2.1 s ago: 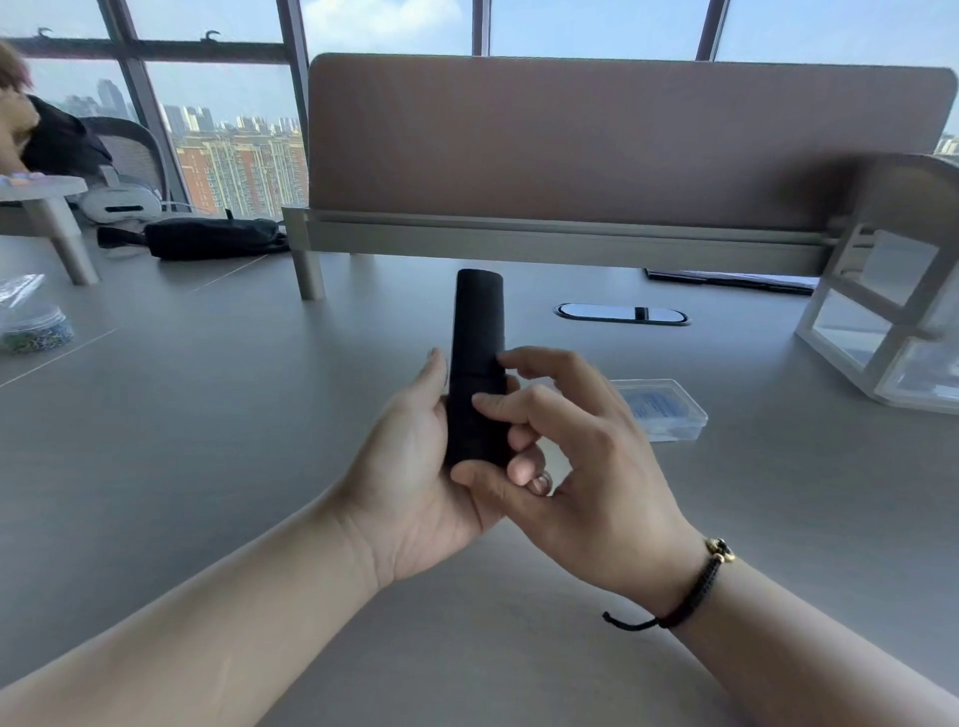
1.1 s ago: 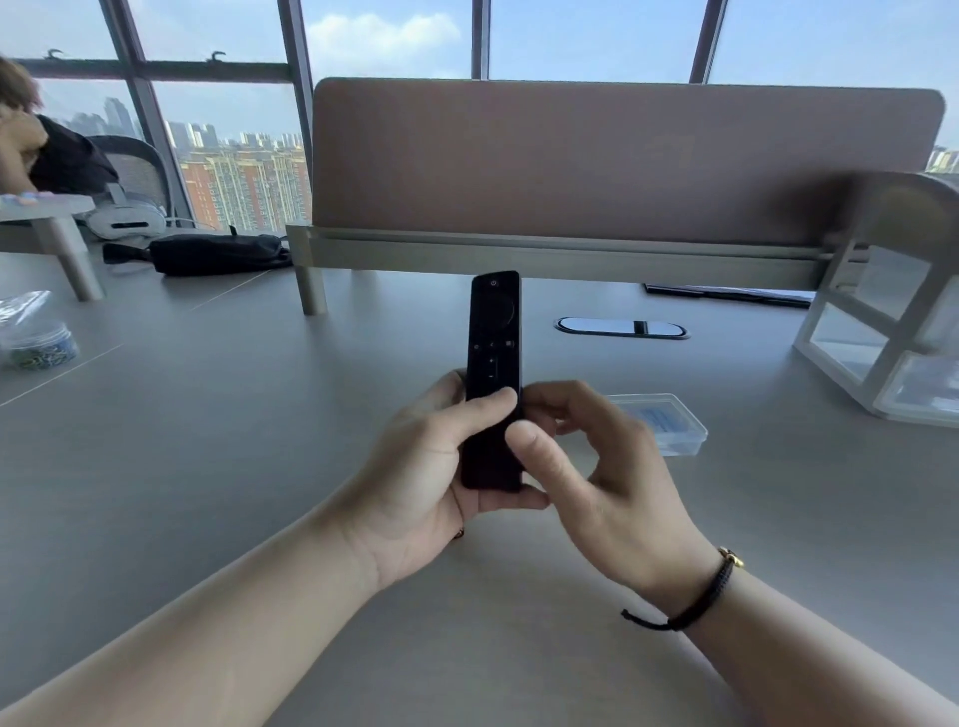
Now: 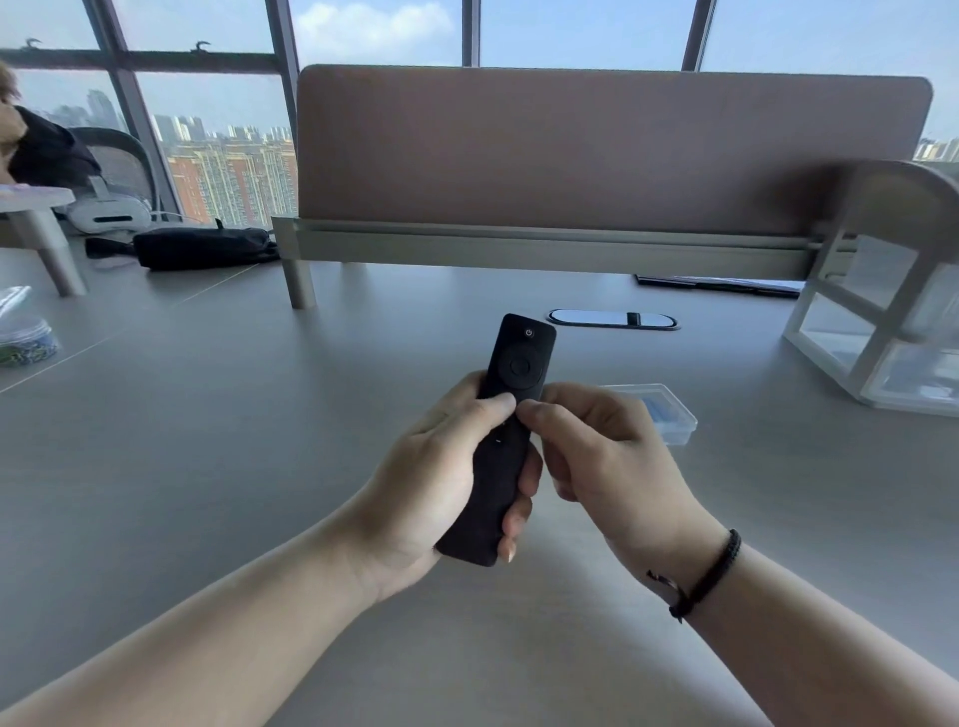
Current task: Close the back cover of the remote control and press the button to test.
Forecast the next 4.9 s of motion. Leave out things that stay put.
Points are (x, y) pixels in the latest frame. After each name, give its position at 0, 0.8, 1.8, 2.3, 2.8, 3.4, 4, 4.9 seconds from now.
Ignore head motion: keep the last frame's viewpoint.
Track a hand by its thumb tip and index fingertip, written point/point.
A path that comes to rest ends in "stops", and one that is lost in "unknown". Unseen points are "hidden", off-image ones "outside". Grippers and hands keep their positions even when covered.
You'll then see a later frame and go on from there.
black remote control: (499, 438) (498, 437) (507, 445) (521, 461) (519, 462) (497, 462) (391, 372) (365, 451)
left hand: (514, 404)/(542, 416) (506, 394)/(544, 416) (522, 393)/(539, 422) (532, 425)/(549, 451) (530, 425)/(548, 450) (518, 388)/(533, 486) (395, 297)/(434, 324) (366, 403)/(344, 392)
right hand: (527, 402)/(547, 457) (524, 404)/(537, 464) (535, 388)/(560, 458) (556, 379)/(607, 436) (556, 386)/(581, 462) (544, 390)/(561, 471) (502, 415)/(501, 422) (404, 527)/(414, 478)

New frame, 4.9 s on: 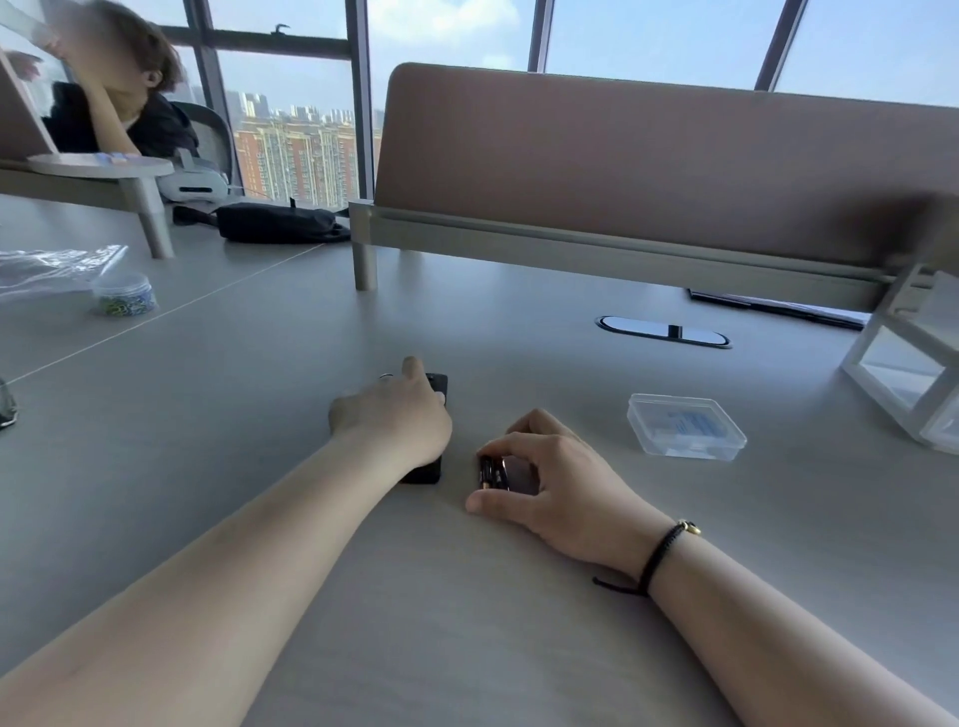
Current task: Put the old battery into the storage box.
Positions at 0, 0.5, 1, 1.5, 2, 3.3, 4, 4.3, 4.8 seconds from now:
pair of black and gold batteries: (493, 474) (557, 429) (537, 424) (508, 404) (528, 429) (551, 460) (571, 500) (588, 521) (602, 503)
small clear plastic storage box: (685, 427) (685, 427) (685, 427) (630, 449) (633, 464) (679, 480) (628, 512) (636, 501) (647, 473)
left hand: (429, 385)/(408, 372) (545, 374)/(559, 384) (553, 418)/(548, 440) (536, 412)/(538, 417) (596, 428)/(567, 416) (610, 527)/(621, 455) (636, 543)/(584, 495) (634, 565)/(612, 477) (603, 546)/(595, 380)
right hand: (462, 501)/(471, 458) (525, 450)/(539, 414) (593, 445)/(621, 369) (594, 487)/(603, 430) (577, 490)/(577, 437) (675, 369)/(636, 407) (593, 423)/(599, 478) (612, 416)/(611, 464) (636, 393)/(617, 413)

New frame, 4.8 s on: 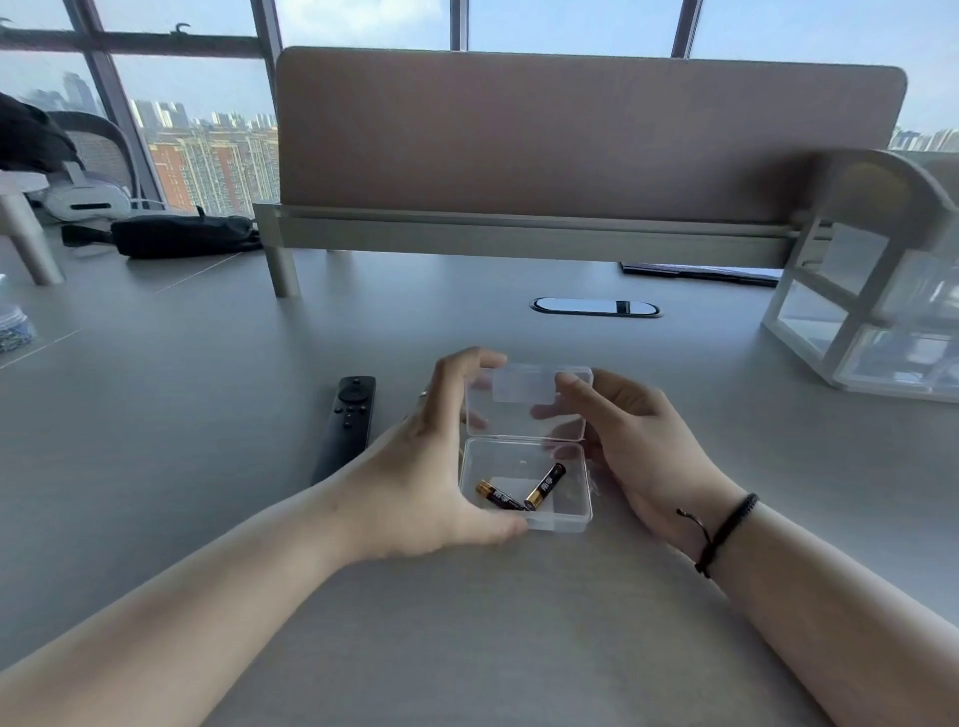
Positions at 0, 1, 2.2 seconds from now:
pair of black and gold batteries: (523, 490) (490, 490) (480, 472)
left hand: (530, 534)/(506, 362) (544, 541)/(519, 388) (523, 508)/(503, 462)
right hand: (553, 372)/(536, 394) (577, 356)/(518, 389) (501, 502)/(483, 434)

